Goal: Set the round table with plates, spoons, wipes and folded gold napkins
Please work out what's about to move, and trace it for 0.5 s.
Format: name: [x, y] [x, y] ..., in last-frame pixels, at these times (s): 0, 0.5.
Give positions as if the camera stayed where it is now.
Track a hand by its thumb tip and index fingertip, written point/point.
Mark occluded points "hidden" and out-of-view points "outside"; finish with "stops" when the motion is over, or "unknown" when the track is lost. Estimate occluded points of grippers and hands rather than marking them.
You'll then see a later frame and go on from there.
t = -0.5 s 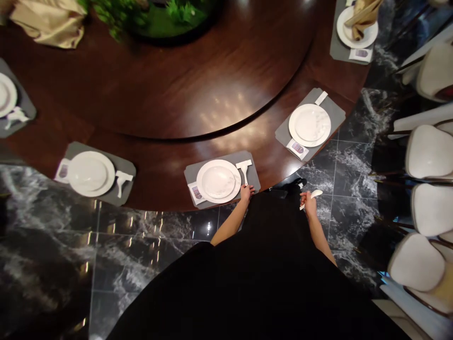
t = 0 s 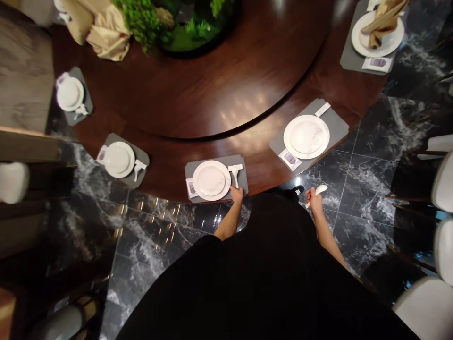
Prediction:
white ceramic spoon: [319, 192] [353, 166]
left hand: [241, 187]/[236, 185] [288, 170]/[288, 171]
right hand: [312, 185]/[306, 193] [349, 160]/[342, 171]

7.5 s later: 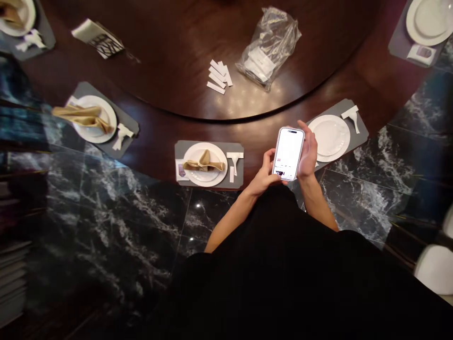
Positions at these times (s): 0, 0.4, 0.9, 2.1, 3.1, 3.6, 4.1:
smartphone: [288, 154] [289, 164] [276, 166] [272, 168] stops
left hand: [285, 176]/[279, 152] [286, 177]/[279, 157] [274, 186]/[264, 156] [272, 189]/[265, 156] [266, 184]/[261, 153] [265, 177]/[263, 155] [268, 180]/[262, 155]
right hand: [310, 136]/[292, 118] [315, 145]/[294, 121] [284, 180]/[286, 132] [276, 189]/[289, 138] [269, 188]/[289, 139] [271, 192]/[289, 141] [268, 197]/[285, 141]

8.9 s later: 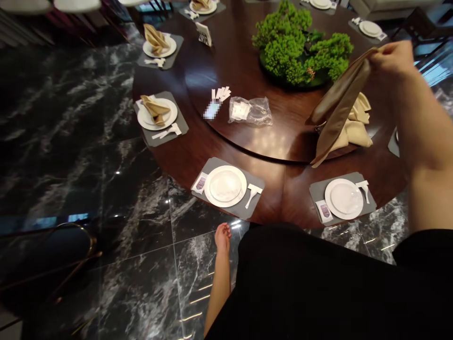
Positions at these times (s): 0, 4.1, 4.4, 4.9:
gold satin napkin: [341, 102] [282, 155] [275, 162] [276, 167]
left hand: [226, 223]/[225, 224] [233, 158]/[231, 159] [239, 147]/[239, 148] [252, 148]/[252, 145]
right hand: [367, 50]/[371, 60] [318, 171]/[319, 173] [310, 166]/[311, 167] [308, 179]/[307, 180]

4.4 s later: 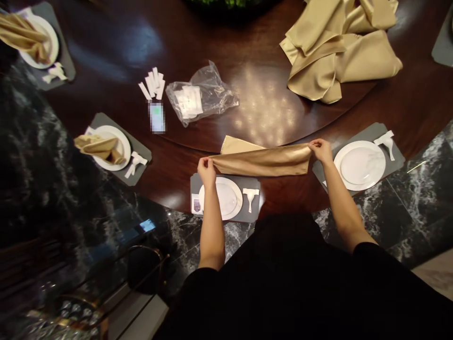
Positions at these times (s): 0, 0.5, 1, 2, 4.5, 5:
gold satin napkin: [260, 159] [266, 160] [268, 162] [243, 230] [297, 278] [306, 332]
left hand: [209, 159]/[210, 160] [228, 147]/[227, 144] [232, 149]/[230, 149] [158, 253]/[155, 242] [166, 297]/[155, 277] [145, 325]/[136, 290]
right hand: [308, 145]/[310, 145] [309, 160]/[308, 161] [301, 164]/[305, 165] [341, 204]/[343, 199] [441, 333]/[427, 288] outside

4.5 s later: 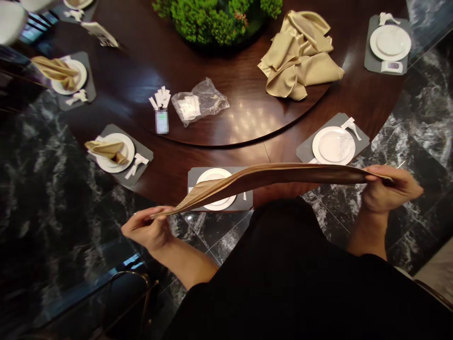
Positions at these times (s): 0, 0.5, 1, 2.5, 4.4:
gold satin napkin: [273, 176] [281, 207] [276, 186] [268, 155] [272, 161]
left hand: [168, 214]/[157, 211] [149, 231]/[138, 225] unknown
right hand: [365, 172]/[366, 168] [418, 209]/[386, 200] [416, 158]/[379, 166] [297, 184]/[297, 185] [294, 174]/[299, 172]

